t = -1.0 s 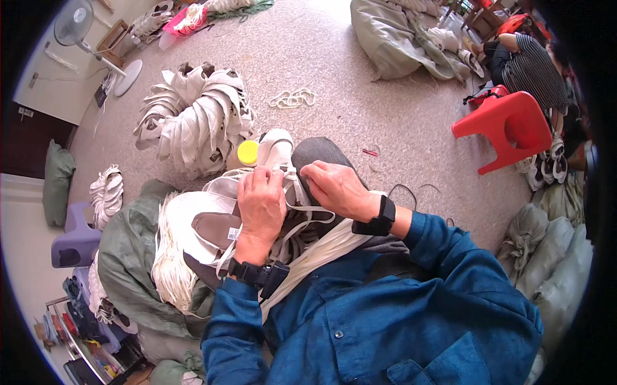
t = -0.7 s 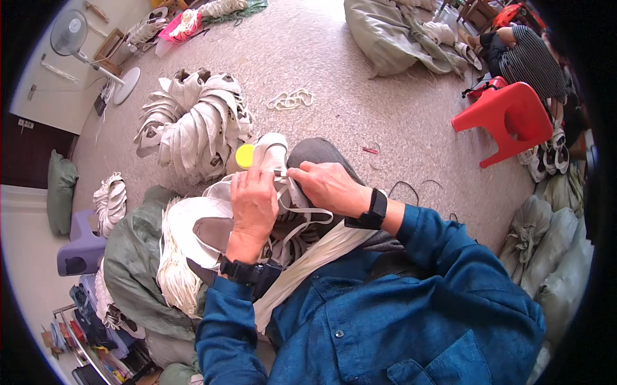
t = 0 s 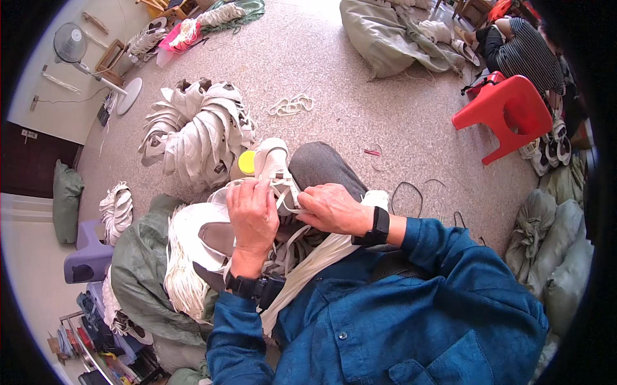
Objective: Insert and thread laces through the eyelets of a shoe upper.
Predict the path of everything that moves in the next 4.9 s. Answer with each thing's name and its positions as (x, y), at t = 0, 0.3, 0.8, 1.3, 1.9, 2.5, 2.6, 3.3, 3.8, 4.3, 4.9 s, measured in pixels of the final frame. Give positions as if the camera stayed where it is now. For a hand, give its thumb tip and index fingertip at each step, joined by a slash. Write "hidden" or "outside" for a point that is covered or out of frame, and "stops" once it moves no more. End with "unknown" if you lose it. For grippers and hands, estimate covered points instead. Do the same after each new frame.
white shoe upper: (274, 175) (275, 179) (281, 186) (278, 189) (278, 179) stops
flat white shoelace: (286, 193) (286, 197) (292, 185) (282, 186) (293, 190) (288, 188) (288, 189) (303, 183) (305, 184) (294, 187) (291, 186)
left hand: (272, 195)/(269, 182) (277, 207)/(275, 196) (224, 215)/(230, 205) (129, 254)/(133, 250) (282, 186)/(279, 176) (272, 187)/(269, 184) (272, 187)/(267, 180) (265, 194)/(264, 183) (273, 195)/(268, 179) (300, 201)/(298, 197) (302, 202)/(298, 197)
right hand: (302, 214)/(308, 206) (311, 219)/(316, 212) (366, 175)/(359, 190) (459, 139)/(459, 150) (300, 209)/(313, 204) (299, 201)/(310, 201) (300, 199)/(311, 199) (447, 156)/(443, 151) (416, 138)/(410, 136) (311, 192)/(310, 190) (310, 186)/(313, 182)

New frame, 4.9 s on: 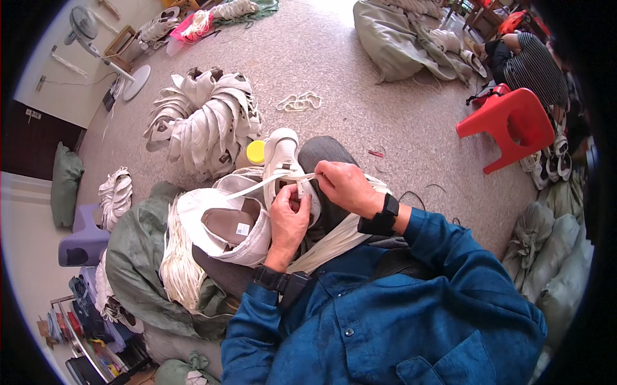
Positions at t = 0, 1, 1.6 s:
left hand: (308, 194)/(304, 189) (296, 189)/(300, 185) (275, 196)/(281, 200)
right hand: (318, 178)/(320, 175) (309, 186)/(313, 181) (312, 190)/(303, 173)

